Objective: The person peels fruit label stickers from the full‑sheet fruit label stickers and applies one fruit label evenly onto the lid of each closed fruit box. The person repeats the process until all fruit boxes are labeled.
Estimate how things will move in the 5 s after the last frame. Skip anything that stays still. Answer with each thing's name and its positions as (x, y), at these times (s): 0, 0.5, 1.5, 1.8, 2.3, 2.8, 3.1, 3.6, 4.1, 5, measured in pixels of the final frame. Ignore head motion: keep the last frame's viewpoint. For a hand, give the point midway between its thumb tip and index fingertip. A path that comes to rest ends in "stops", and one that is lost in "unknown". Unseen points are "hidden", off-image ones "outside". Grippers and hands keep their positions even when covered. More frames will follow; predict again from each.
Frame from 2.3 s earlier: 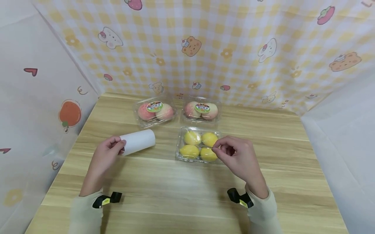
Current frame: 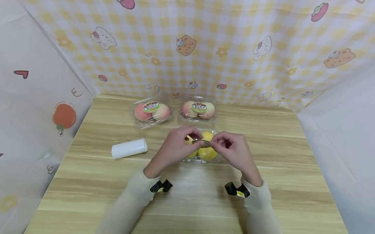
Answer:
oval fruit label sticker: (203, 143) (206, 144) (208, 137) (207, 134) (206, 135) (205, 136) (204, 134) (202, 136) (201, 138) (199, 140)
left hand: (201, 142) (204, 145) (201, 137) (199, 135) (201, 141) (196, 135) (195, 135) (193, 136) (192, 138) (190, 140)
right hand: (210, 144) (209, 145) (208, 140) (209, 142) (216, 139) (213, 138) (211, 135) (209, 137) (207, 140) (205, 143)

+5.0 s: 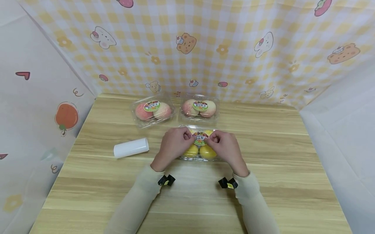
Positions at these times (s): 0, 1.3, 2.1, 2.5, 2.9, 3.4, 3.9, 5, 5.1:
left hand: (191, 139) (191, 141) (192, 139) (194, 139) (195, 139) (189, 140) (173, 134) (172, 140) (172, 140)
right hand: (206, 142) (205, 139) (203, 140) (202, 140) (202, 140) (206, 142) (219, 139) (222, 143) (222, 144)

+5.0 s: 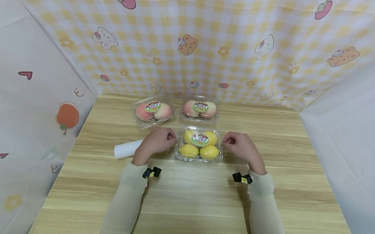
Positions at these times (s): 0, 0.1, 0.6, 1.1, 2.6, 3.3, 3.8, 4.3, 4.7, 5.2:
oval fruit label sticker: (200, 140) (200, 140) (200, 140) (203, 140) (216, 141) (222, 142) (226, 143) (228, 142) (230, 142) (233, 143)
clear plastic box of lemons: (199, 145) (199, 145) (199, 145) (202, 145) (215, 146) (222, 148) (226, 148) (228, 148) (230, 148) (233, 148)
left hand: (173, 140) (173, 140) (173, 141) (176, 142) (190, 146) (196, 149) (201, 152) (205, 154) (208, 156) (212, 157)
right hand: (222, 144) (222, 145) (222, 145) (224, 146) (236, 145) (243, 145) (246, 145) (248, 145) (250, 145) (253, 145)

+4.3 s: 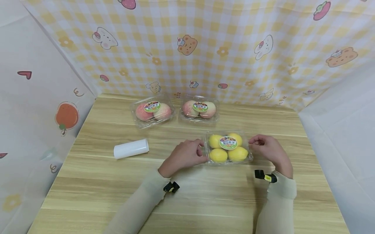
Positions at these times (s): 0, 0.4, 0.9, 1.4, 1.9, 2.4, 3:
oval fruit label sticker: (228, 142) (230, 142) (233, 143) (236, 142) (240, 139) (243, 134) hidden
clear plastic box of lemons: (227, 148) (229, 148) (232, 148) (236, 148) (239, 145) (242, 140) hidden
left hand: (205, 154) (208, 156) (211, 157) (214, 154) (218, 149) (220, 142) unknown
right hand: (248, 145) (250, 145) (252, 145) (256, 146) (260, 144) (263, 143) unknown

